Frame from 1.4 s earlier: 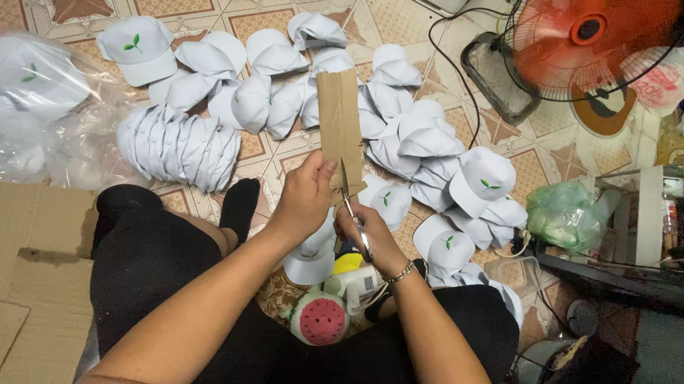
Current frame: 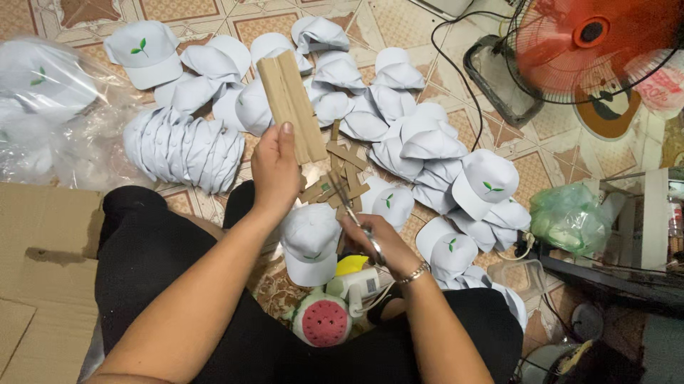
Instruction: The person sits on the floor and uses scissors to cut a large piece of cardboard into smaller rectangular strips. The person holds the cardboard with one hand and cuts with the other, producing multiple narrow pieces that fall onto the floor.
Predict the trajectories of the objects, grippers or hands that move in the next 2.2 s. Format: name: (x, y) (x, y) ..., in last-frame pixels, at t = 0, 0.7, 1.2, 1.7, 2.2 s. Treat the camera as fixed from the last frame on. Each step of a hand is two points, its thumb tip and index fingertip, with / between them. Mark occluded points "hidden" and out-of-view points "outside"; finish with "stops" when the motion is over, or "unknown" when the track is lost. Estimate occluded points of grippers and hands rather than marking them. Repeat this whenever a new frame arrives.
brown cardboard piece: (291, 109) (338, 131) (353, 152) (336, 161) (323, 145)
left hand: (288, 127)/(298, 143) (330, 155)/(318, 169) (342, 171)/(335, 189) (314, 151)/(360, 152) (321, 158)/(321, 159)
right hand: (344, 219)/(348, 244) (364, 212)/(368, 249) (340, 205)/(341, 230) (341, 219)/(342, 249) (328, 223)/(334, 243)

